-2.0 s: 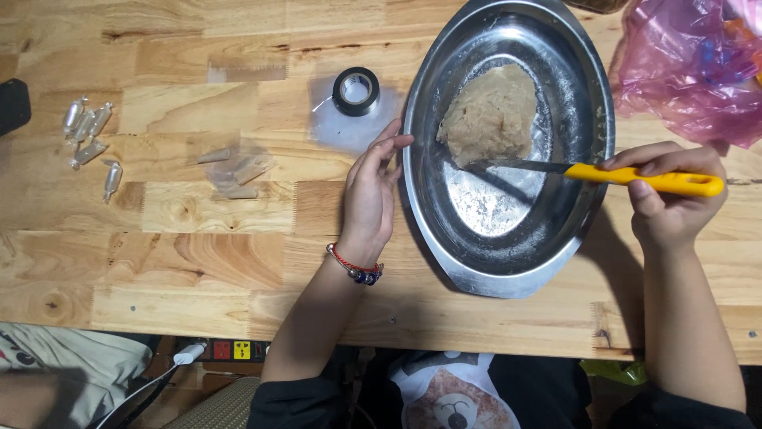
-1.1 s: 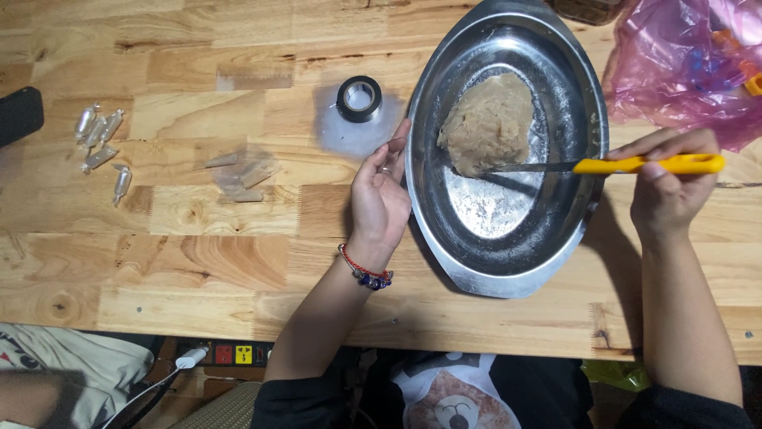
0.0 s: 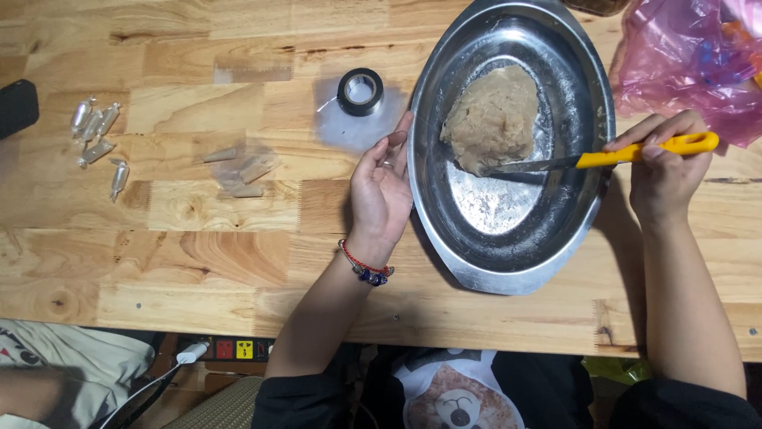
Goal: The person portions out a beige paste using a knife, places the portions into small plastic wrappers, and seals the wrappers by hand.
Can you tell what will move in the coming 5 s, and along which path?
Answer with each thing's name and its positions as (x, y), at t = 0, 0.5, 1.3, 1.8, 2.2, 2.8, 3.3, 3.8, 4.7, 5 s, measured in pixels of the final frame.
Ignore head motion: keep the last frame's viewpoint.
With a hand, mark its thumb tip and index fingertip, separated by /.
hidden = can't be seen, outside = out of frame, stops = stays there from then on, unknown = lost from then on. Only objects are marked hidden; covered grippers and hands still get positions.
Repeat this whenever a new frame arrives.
yellow-handled knife: (601, 158) (612, 157) (601, 150) (596, 146) (591, 147) (615, 162) (618, 177) (618, 143) (612, 169) (632, 171)
small portion of beige paste: hidden hidden hidden hidden hidden (522, 203) (489, 215) (496, 163) (529, 213) (558, 217)
clear plastic wrapper: hidden hidden hidden hidden hidden (415, 148) (476, 180) (405, 143) (439, 151) (460, 169)
left hand: (386, 143)/(400, 137) (385, 141)/(398, 136) (389, 143)/(405, 138) (389, 144)/(404, 141) (389, 144)/(403, 142) (412, 150)/(432, 145) (456, 173)/(497, 163) (373, 142)/(399, 115) (406, 146)/(422, 119) (446, 170)/(452, 168)
right hand: (640, 142)/(652, 141) (665, 133)/(671, 138) (653, 119)/(668, 136) (647, 108)/(656, 127) (642, 109)/(655, 124) (665, 111)/(668, 131) (706, 126)/(678, 142) (682, 123)/(691, 118) (654, 123)/(651, 133) (666, 121)/(659, 136)

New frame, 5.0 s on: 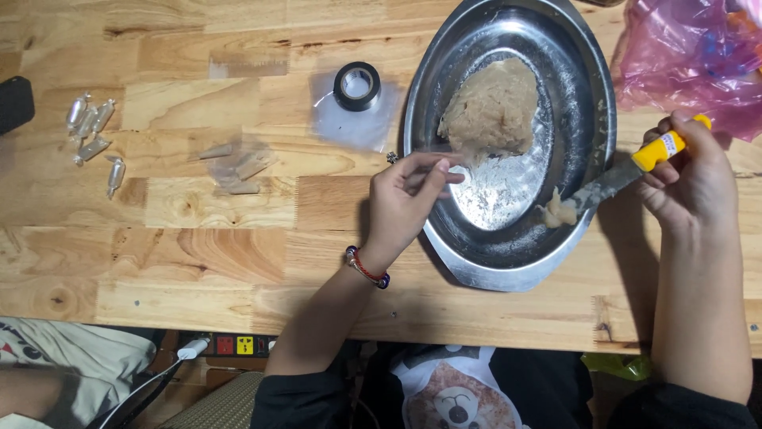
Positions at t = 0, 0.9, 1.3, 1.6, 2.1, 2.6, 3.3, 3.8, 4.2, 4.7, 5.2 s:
yellow-handled knife: (635, 166) (537, 290) (599, 310) (653, 238) (569, 215) (574, 202) (579, 179) (584, 189) (586, 184) (600, 175) (589, 188)
small portion of beige paste: (558, 212) (488, 224) (489, 232) stops
clear plastic wrapper: (458, 164) (413, 141) (433, 148) (425, 144) (401, 129) stops
left hand: (443, 166)/(450, 163) (402, 135)/(408, 141) (421, 152)/(428, 151) (413, 145)/(421, 145) (383, 131)/(401, 137) stops
right hand: (670, 114)/(663, 130) (550, 346)/(572, 338) (638, 384)/(631, 347) (759, 245)/(718, 239) (602, 265)/(605, 237) (604, 237)/(606, 218) (669, 192)/(592, 168) (675, 191)/(597, 178) (642, 197)/(597, 173) (667, 181)/(612, 167) (647, 192)/(599, 177)

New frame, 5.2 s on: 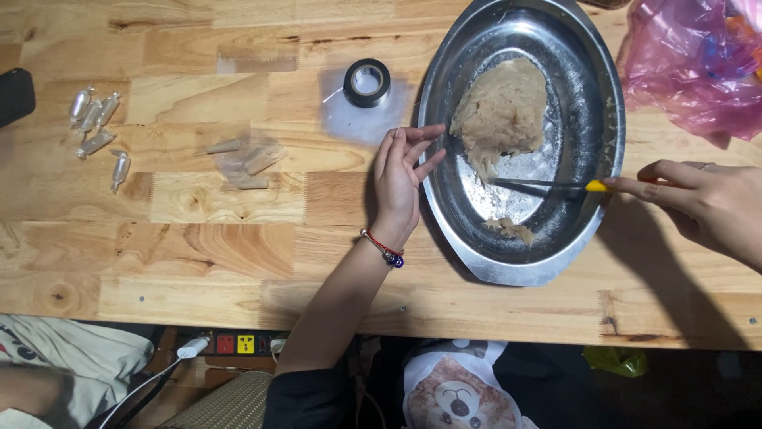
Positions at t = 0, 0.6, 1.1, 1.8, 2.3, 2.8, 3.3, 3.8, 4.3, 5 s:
yellow-handled knife: (599, 186) (599, 171) (597, 200) (616, 302) (668, 247) (618, 185) (639, 171) (637, 140) (588, 151) (599, 150)
right hand: (656, 190)/(610, 175) (646, 178)/(610, 157) (651, 195)/(605, 183) (693, 330)/(633, 303) (743, 269)/(706, 238) (678, 159)/(634, 161) (689, 145)/(659, 147) (712, 125)/(670, 118) (636, 136)/(600, 138) (670, 132)/(616, 134)

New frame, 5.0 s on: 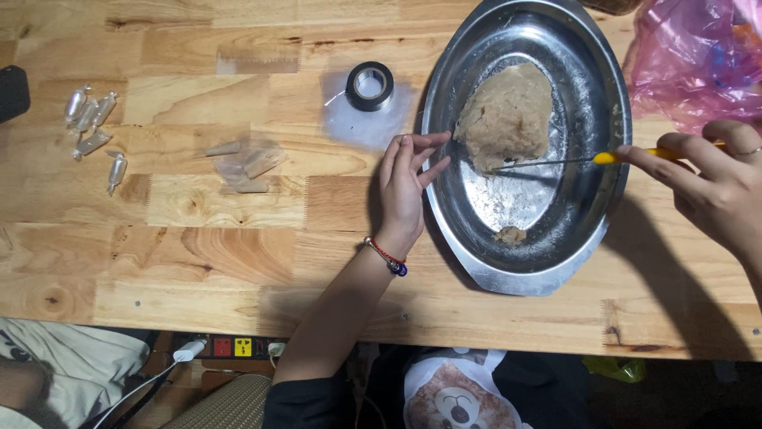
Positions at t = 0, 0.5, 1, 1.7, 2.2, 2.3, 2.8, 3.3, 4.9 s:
yellow-handled knife: (605, 158) (594, 168) (603, 189) (633, 220) (647, 225) (649, 226) (632, 205) (620, 219) (629, 203)
small portion of beige paste: (511, 236) (511, 236) (511, 236) (511, 236) (513, 234) (513, 234) (516, 236) (510, 236) (509, 207)
clear plastic wrapper: (427, 129) (428, 128) (430, 127) (428, 128) (428, 130) (427, 129) (429, 129) (432, 128) (500, 185)
left hand: (405, 137)/(427, 145) (404, 138)/(426, 145) (404, 138)/(425, 144) (407, 138)/(427, 146) (406, 139)/(427, 145) (406, 139)/(428, 145) (407, 138)/(429, 145) (406, 138)/(428, 144) (481, 173)/(518, 166)
right hand: (677, 142)/(623, 143) (649, 161)/(604, 156) (668, 183)/(614, 174) (690, 212)/(650, 199) unknown

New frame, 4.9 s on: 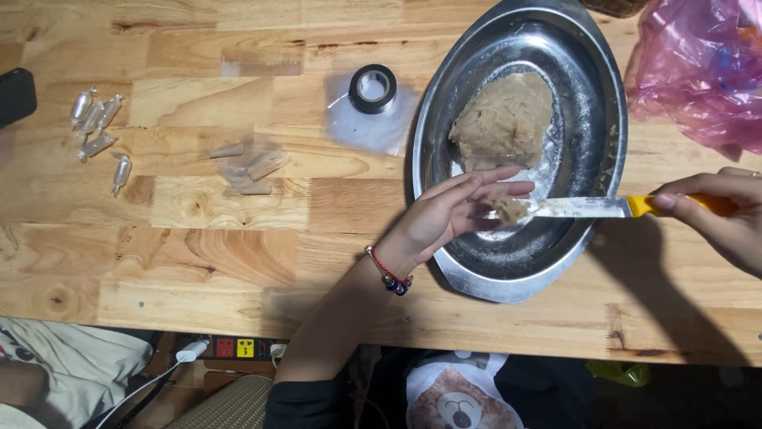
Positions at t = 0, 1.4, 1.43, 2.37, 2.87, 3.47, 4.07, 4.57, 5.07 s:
yellow-handled knife: (631, 206) (639, 198) (639, 198) (647, 199) (645, 196) (691, 150) (600, 187) (566, 175) (589, 169)
small portion of beige paste: (510, 210) (501, 202) (500, 204) (499, 212) (502, 198) (424, 135) (405, 133) (429, 142) (431, 141)
clear plastic wrapper: (500, 188) (496, 192) (497, 193) (495, 199) (495, 189) (417, 140) (402, 134) (429, 143) (430, 142)
left hand: (481, 176)/(518, 169) (475, 170)/(509, 170) (478, 172)/(511, 174) (484, 174)/(508, 186) (480, 167)/(512, 170) (390, 122)/(417, 102) (370, 126)/(394, 103) (399, 126)/(430, 111) (398, 126)/(432, 112)

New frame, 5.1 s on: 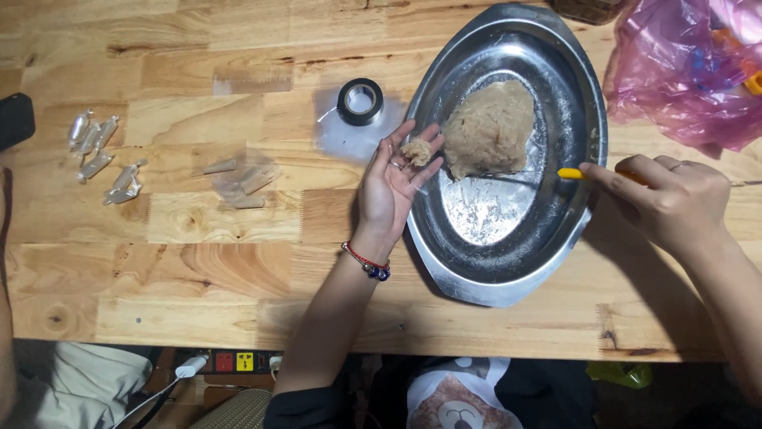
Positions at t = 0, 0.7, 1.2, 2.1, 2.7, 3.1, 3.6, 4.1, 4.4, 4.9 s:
yellow-handled knife: (570, 173) (556, 174) (601, 169) (555, 149) (586, 167) (678, 161) (632, 145) (650, 113) (652, 124) (641, 124)
small portion of beige paste: (417, 151) (417, 152) (417, 150) (419, 152) (412, 149) (374, 134) (367, 144) (382, 149) (376, 151) (368, 142)
clear plastic wrapper: (414, 153) (416, 152) (418, 150) (419, 152) (411, 156) (372, 136) (366, 144) (378, 149) (373, 152) (366, 146)
left hand: (382, 138)/(414, 124) (385, 140)/(415, 125) (385, 138)/(416, 124) (386, 140)/(416, 125) (378, 136)/(410, 121) (341, 121)/(372, 102) (334, 142)/(354, 118) (349, 141)/(370, 114) (342, 143)/(364, 116) (338, 139)/(356, 113)
right hand: (595, 170)/(582, 163) (585, 167)/(565, 166) (634, 174)/(623, 159) (573, 153)/(577, 138) (609, 170)/(606, 154) (617, 214)/(597, 199) (695, 148)/(698, 134) (730, 108)/(709, 121) (739, 110)/(723, 121) (723, 105)/(724, 115)

